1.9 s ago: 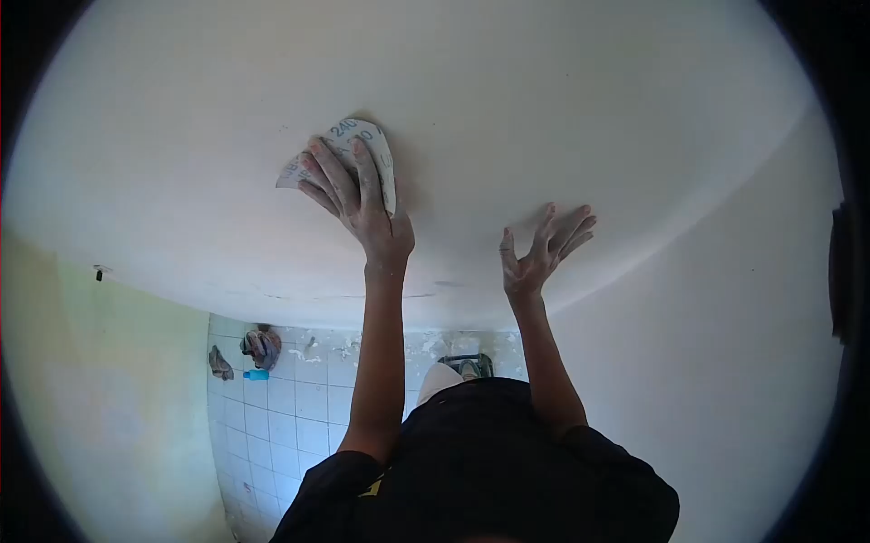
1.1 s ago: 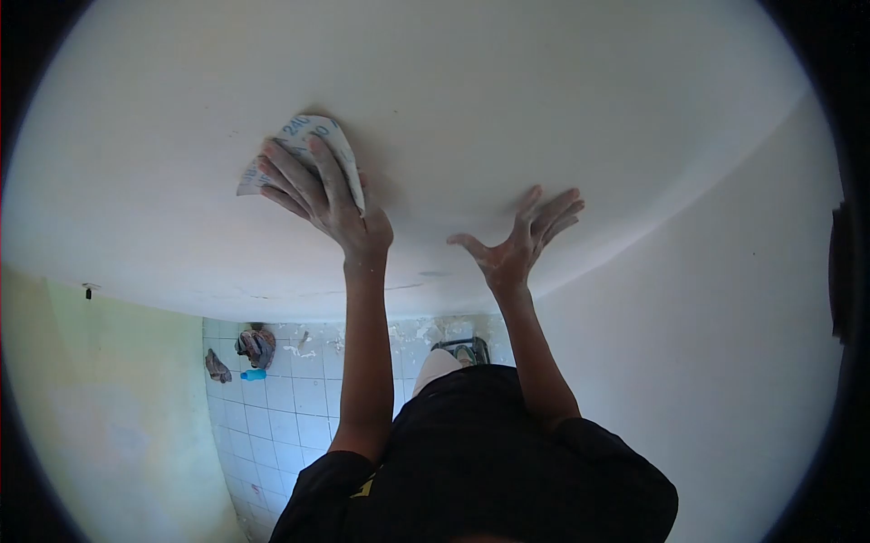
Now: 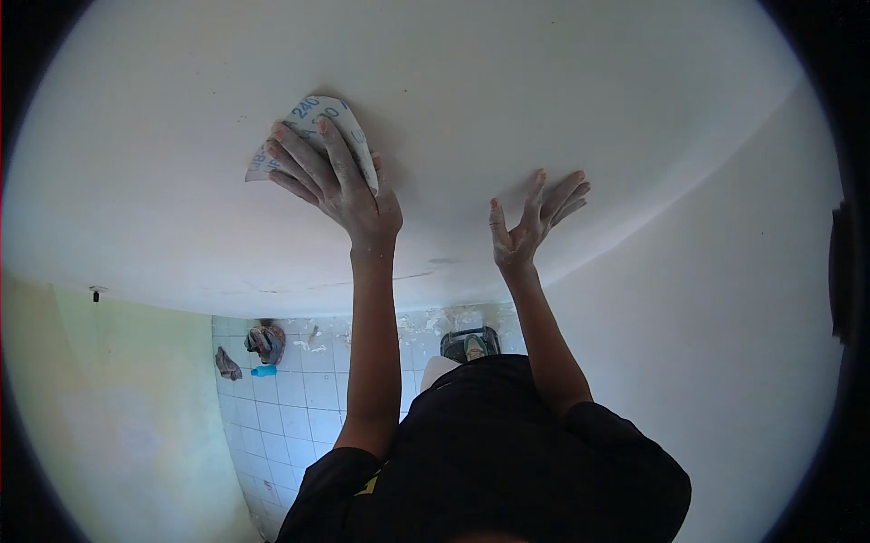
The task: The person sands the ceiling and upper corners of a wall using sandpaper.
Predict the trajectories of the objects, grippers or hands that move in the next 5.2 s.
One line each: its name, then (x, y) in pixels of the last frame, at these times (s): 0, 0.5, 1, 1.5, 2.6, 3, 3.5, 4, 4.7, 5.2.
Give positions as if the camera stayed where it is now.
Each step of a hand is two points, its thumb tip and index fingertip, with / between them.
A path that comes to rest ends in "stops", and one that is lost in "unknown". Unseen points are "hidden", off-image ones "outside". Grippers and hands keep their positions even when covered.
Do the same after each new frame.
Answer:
sandpaper sheet with blue print: (317, 140) (317, 140) (318, 143) (318, 143) (320, 141) (306, 158) (337, 184) (362, 187) (372, 148) (361, 159)
left hand: (370, 153)/(321, 118) (371, 154)/(323, 117) (371, 156)/(319, 119) (376, 153)/(322, 120) (379, 154)/(327, 119) (353, 179)/(320, 133) (352, 213)/(354, 163) (369, 223)/(402, 182) (396, 190)/(401, 141) (386, 179)/(371, 130)

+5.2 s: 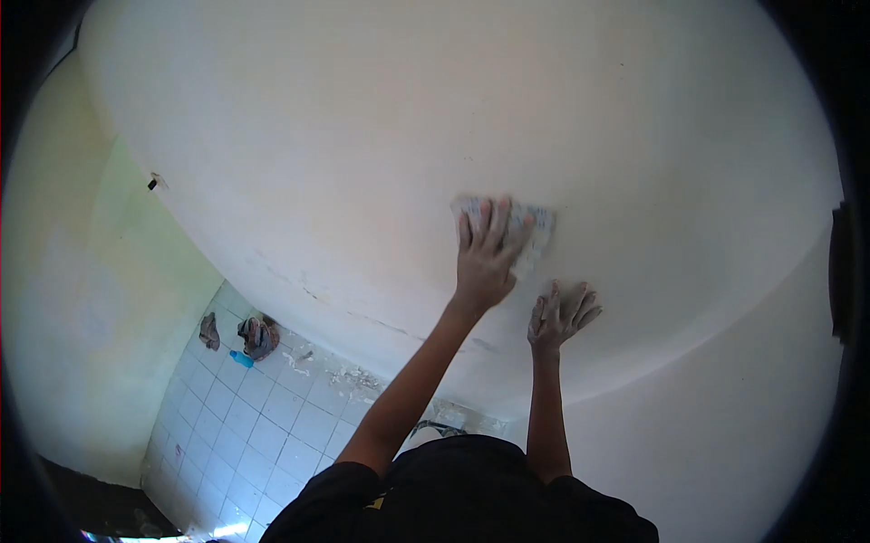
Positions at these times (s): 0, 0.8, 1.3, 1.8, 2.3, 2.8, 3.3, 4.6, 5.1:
sandpaper sheet with blue print: (507, 231) (544, 260) (539, 271) (595, 226) (633, 149) (618, 99) (554, 240) (488, 240) (508, 278)
left hand: (512, 253)/(527, 217) (539, 270)/(564, 254) (538, 286)/(556, 265) (579, 249)/(619, 220) (621, 188)/(662, 149) (609, 149)/(652, 88) (562, 270)/(587, 248) (499, 255)/(504, 224) (515, 296)/(529, 271)
right hand: (541, 299)/(556, 280) (541, 304)/(552, 286) (543, 305)/(550, 290) (610, 320)/(627, 302) (617, 329)/(633, 311) (617, 330)/(636, 313) unknown

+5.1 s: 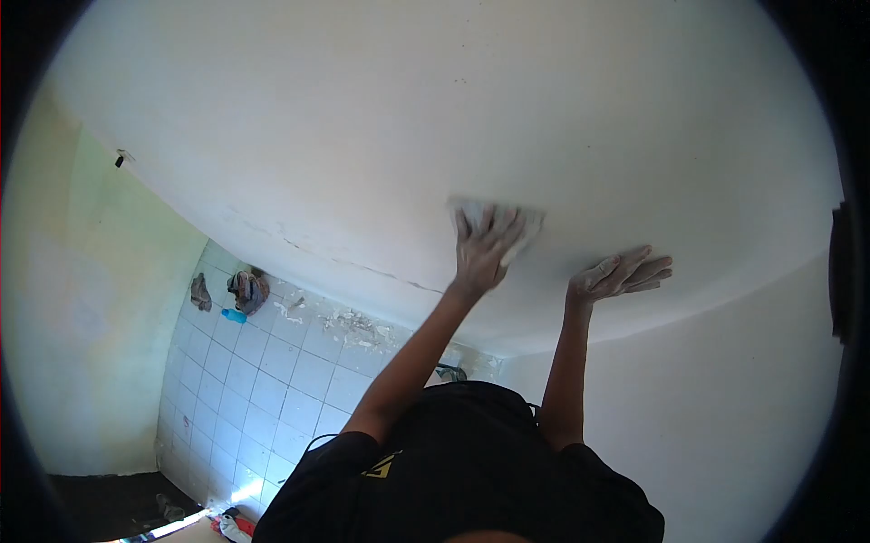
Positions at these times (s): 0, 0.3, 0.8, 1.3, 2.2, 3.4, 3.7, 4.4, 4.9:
sandpaper sheet with blue print: (498, 225) (451, 94) (474, 118) (444, 41) (543, 174) (581, 89) (563, 233) (554, 162) (484, 171)
left hand: (506, 246)/(522, 218) (496, 126)/(479, 70) (508, 152)/(494, 98) (505, 94)/(480, 32) (546, 203)/(571, 163) (610, 141)/(620, 84) (563, 248)/(596, 222) (565, 196)/(593, 160) (509, 188)/(512, 152)

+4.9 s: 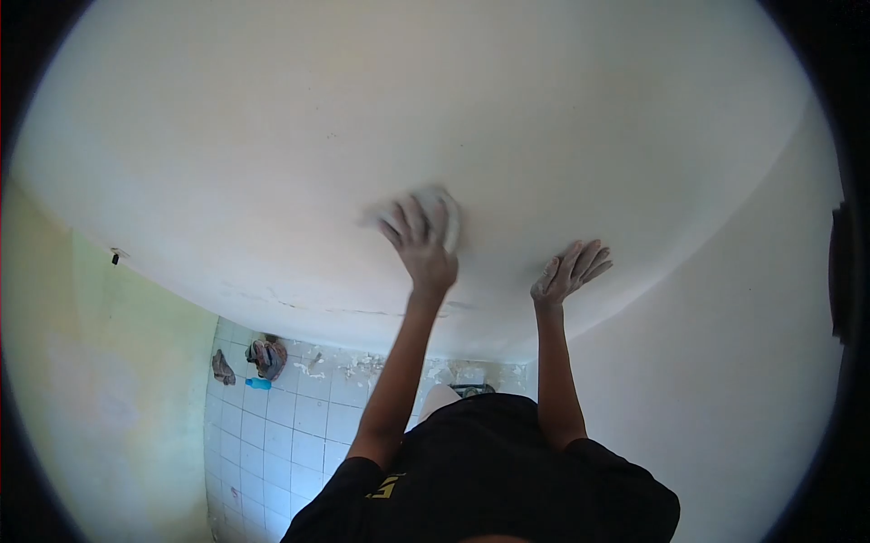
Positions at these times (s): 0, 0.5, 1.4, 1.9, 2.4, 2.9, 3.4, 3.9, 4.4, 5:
sandpaper sheet with blue print: (417, 220) (429, 242) (334, 163) (306, 132) (212, 72) (255, 82) (286, 114) (361, 189) (455, 266) (453, 273)
left hand: (444, 227)/(436, 197) (455, 253)/(441, 223) (383, 171)/(343, 139) (358, 136)/(315, 99) (279, 70)/(226, 33) (311, 86)/(264, 50) (341, 122)/(292, 82) (395, 200)/(372, 166) (460, 279)/(473, 263) (454, 283)/(469, 267)
right hand: (555, 257)/(580, 237) (556, 256)/(571, 242) (551, 261)/(572, 242) (544, 261)/(574, 237) (483, 224)/(513, 184) (477, 227)/(495, 193) unknown

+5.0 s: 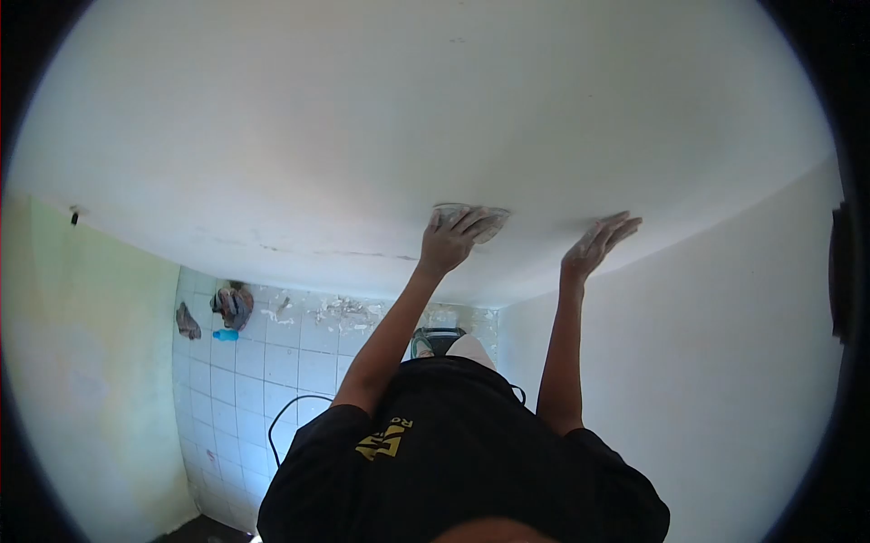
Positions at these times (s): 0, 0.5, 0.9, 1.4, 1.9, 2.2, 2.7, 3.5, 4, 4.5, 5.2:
sandpaper sheet with blue print: (472, 221) (450, 206) (298, 121) (243, 150) (266, 171) (280, 181) (352, 219) (359, 231) (385, 216) (385, 210) (364, 230)
left hand: (471, 232)/(492, 217) (463, 225)/(474, 203) (335, 131)/(308, 101) (276, 156)/(248, 137) (299, 170)/(269, 163) (310, 187)/(284, 174) (328, 209)/(323, 195) (366, 233)/(365, 224) (393, 243)/(382, 204) (396, 235)/(388, 193) (373, 239)/(366, 224)
right hand: (601, 224)/(629, 213) (526, 174)/(560, 147) unknown

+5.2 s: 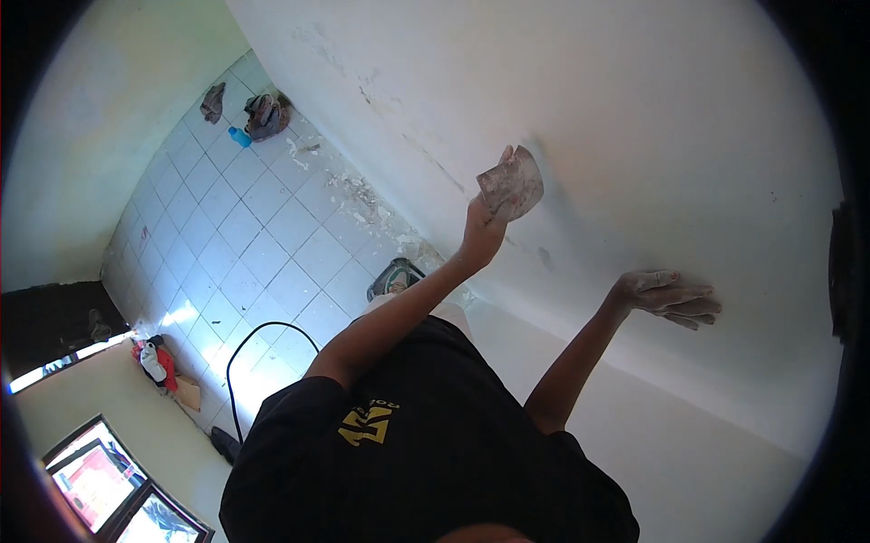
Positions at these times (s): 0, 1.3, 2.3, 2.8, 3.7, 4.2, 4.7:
sandpaper sheet with blue print: (511, 185) (556, 195) (506, 45) outside (691, 177) (650, 183) (648, 158)
left hand: (513, 201)/(517, 180) (565, 221)/(572, 180) (538, 50)/(501, 16) (674, 9)/outside (684, 207)/(723, 193) (650, 215)/(684, 206) (657, 196)/(690, 168)

